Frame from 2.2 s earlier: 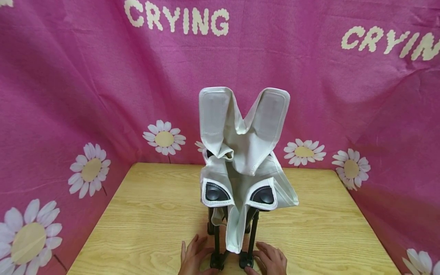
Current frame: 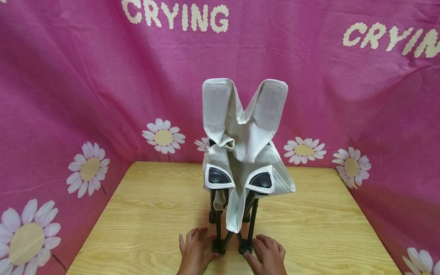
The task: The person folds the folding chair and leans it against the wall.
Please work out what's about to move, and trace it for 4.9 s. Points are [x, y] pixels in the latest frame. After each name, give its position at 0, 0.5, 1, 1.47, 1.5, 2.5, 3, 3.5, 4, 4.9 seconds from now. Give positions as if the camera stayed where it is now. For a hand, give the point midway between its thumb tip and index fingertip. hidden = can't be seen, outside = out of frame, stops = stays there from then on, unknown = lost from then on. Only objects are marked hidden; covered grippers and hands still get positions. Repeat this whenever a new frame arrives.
white folding chair with black legs: [241, 163] [241, 160] [240, 159] [241, 158] [241, 159] [240, 152] [240, 149] [240, 147] [240, 144] [240, 140]
left hand: [221, 242] [221, 237] [222, 237] [222, 236] [222, 235] [222, 228] [222, 224] [222, 221] [222, 219] [222, 215]
right hand: [249, 241] [248, 238] [249, 237] [248, 237] [248, 236] [248, 230] [248, 226] [248, 224] [247, 221] [247, 218]

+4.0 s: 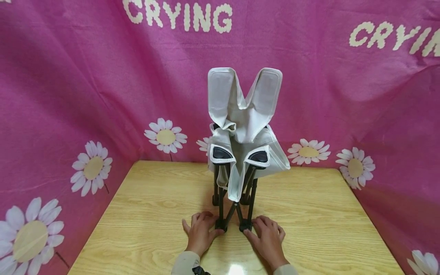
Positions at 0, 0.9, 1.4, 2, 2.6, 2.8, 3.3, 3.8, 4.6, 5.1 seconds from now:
white folding chair with black legs: [242, 144] [242, 141] [242, 141] [242, 138] [244, 136] [244, 135] [244, 133] [244, 132] [245, 129] [244, 127]
left hand: [224, 220] [224, 216] [224, 215] [225, 212] [225, 208] [226, 208] [226, 206] [227, 204] [228, 200] [228, 198]
right hand: [249, 222] [249, 219] [249, 218] [249, 215] [249, 212] [249, 211] [250, 209] [250, 207] [250, 204] [250, 202]

